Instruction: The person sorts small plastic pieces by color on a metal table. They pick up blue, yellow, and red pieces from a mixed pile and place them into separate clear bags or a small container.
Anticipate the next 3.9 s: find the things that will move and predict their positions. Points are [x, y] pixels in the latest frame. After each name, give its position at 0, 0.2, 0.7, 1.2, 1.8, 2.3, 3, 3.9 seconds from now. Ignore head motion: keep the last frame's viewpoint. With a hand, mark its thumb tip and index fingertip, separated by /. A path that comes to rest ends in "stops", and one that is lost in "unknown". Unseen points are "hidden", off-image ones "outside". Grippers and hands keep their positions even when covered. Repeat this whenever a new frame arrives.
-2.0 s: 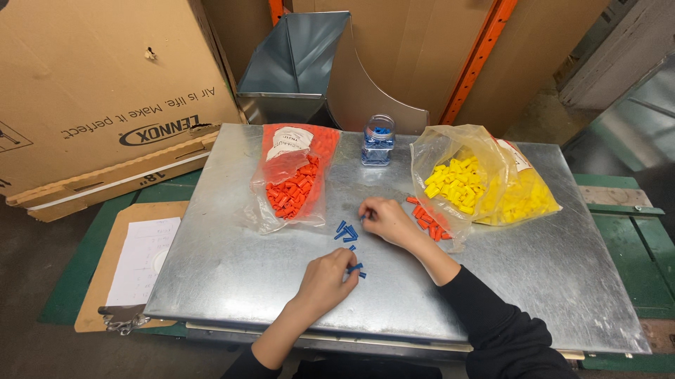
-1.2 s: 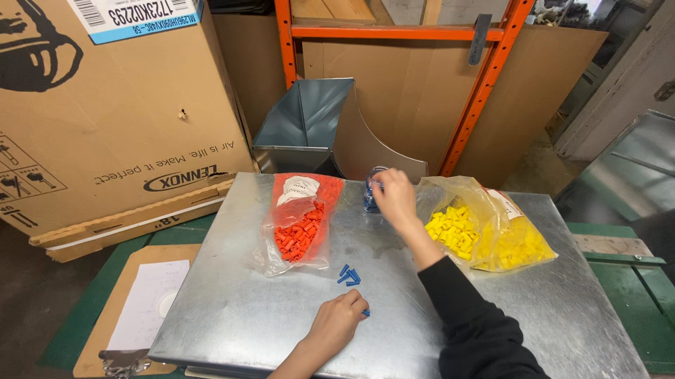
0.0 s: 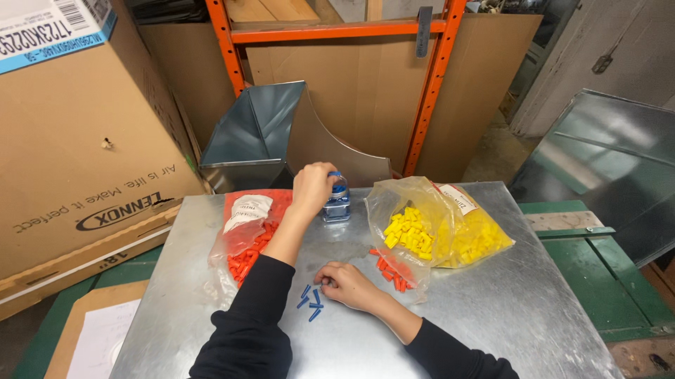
few blue plastic pieces: [334, 175] [338, 180] [311, 180] [288, 197] [335, 186] hidden hidden hidden
small blue plastic piece: [314, 305] [314, 305] [314, 305] [314, 305] [314, 305] [314, 305] [315, 306] [332, 197]
small blue plastic piece: [314, 315] [314, 315] [314, 315] [314, 315] [314, 315] [314, 315] [314, 315] [297, 322]
left hand: [334, 178]/[335, 173] [336, 187]/[336, 182] [313, 182]/[314, 179] [291, 200]/[294, 194] [335, 192]/[334, 187] [311, 219]/[312, 216] [303, 330]/[302, 317] [290, 333]/[289, 328]
right hand: [322, 288]/[318, 283] [330, 270]/[323, 271] [351, 201]/[350, 195] [331, 186]/[333, 181] [389, 249]/[385, 245] [367, 285]/[363, 278] [319, 314]/[316, 302] [335, 205]/[336, 203]

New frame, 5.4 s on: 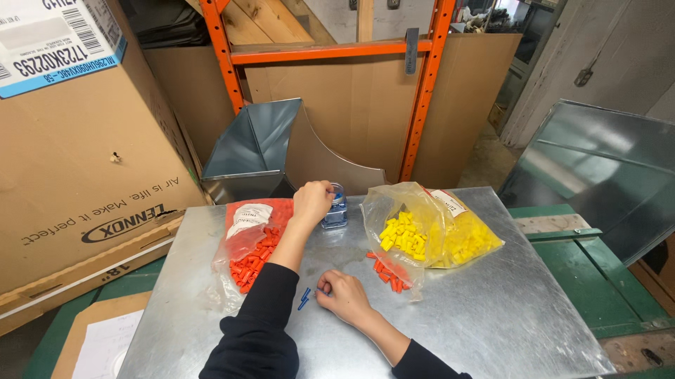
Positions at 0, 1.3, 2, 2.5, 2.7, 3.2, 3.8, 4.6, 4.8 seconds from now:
small blue plastic piece: [320, 290] [329, 193] hidden hidden hidden hidden hidden hidden hidden
small blue plastic piece: [303, 303] [303, 303] [304, 304] [311, 303] [313, 263] [329, 193] hidden hidden hidden
small blue plastic piece: [306, 294] [306, 294] [308, 296] [331, 292] [352, 299] [367, 312] [357, 215] [324, 192] hidden
left hand: [330, 195]/[331, 193] [293, 307]/[296, 294] [295, 311]/[295, 303] [304, 309]/[302, 305] [307, 272]/[305, 269] [327, 195]/[326, 192] [315, 203]/[317, 205] [273, 262]/[277, 263] [291, 263]/[294, 263]
right hand: [319, 294]/[322, 291] [329, 196]/[329, 193] [310, 297]/[309, 290] [334, 296]/[334, 289] [356, 306]/[354, 298] [371, 313]/[370, 305] [358, 218]/[358, 210] [324, 196]/[324, 192] [335, 210]/[334, 205]

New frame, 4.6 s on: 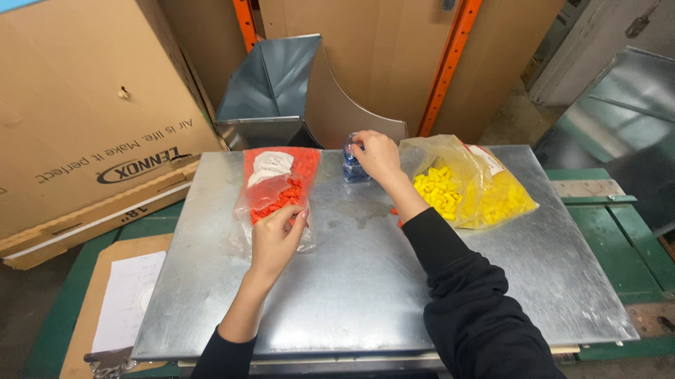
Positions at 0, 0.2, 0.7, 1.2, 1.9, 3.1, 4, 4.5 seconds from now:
small pile of red plastic pieces: [398, 216] [398, 216] [398, 216] [398, 216] [398, 216] [422, 233] [396, 244] [365, 253]
left hand: [304, 214]/[308, 215] [322, 216]/[326, 216] [373, 226]/[377, 223] [399, 230]/[397, 208] [414, 185]/[405, 169] [416, 220]/[413, 210] [401, 253]/[403, 241] [371, 259]/[372, 238]
right hand: [355, 146]/[355, 142] [369, 161]/[368, 156] [455, 269]/[452, 266] [465, 239]/[492, 221] [502, 161]/[500, 157] [484, 172]/[493, 169] [420, 246]/[420, 242] [382, 265]/[378, 249]

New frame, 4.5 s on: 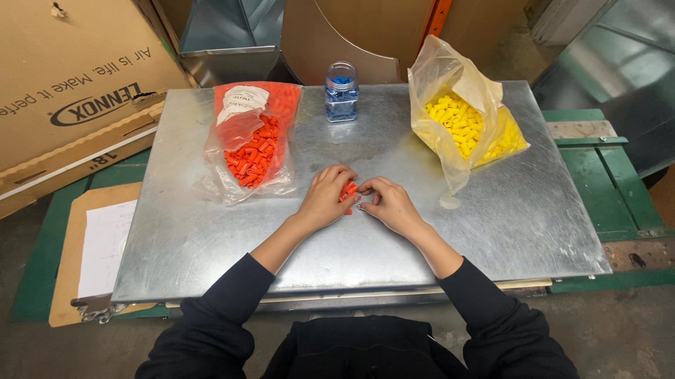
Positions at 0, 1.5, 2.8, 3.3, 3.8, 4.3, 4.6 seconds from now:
small pile of red plastic pieces: [348, 194] [325, 190] stops
small red plastic piece: hidden hidden [319, 175] [267, 119] hidden hidden hidden
small red plastic piece: hidden hidden hidden hidden [322, 190] [310, 187] [243, 132]
left hand: [354, 200]/[356, 178] [261, 160]/[257, 150] [269, 136]/[264, 123] [267, 212]/[269, 199] [327, 218]/[329, 203] [308, 194]/[309, 184] [249, 138]/[241, 127]
right hand: [366, 206]/[362, 190] [355, 206]/[355, 193] [324, 182]/[322, 174] [268, 127]/[272, 120] [332, 159]/[328, 151] [331, 180]/[327, 171] [333, 181]/[329, 171]

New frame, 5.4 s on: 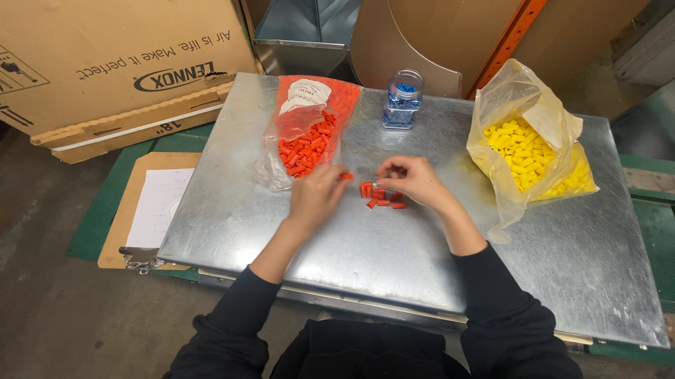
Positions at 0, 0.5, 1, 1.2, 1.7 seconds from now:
small red plastic piece: hidden [396, 199] [363, 190] hidden hidden
left hand: [348, 181]/[349, 172] [279, 156]/[283, 146] [357, 211]/[359, 192] [355, 213]/[358, 199] [289, 155]/[293, 144]
right hand: [379, 187]/[379, 177] [396, 203]/[397, 198] [366, 202]/[365, 188] [353, 207]/[358, 192] [388, 196]/[386, 188]

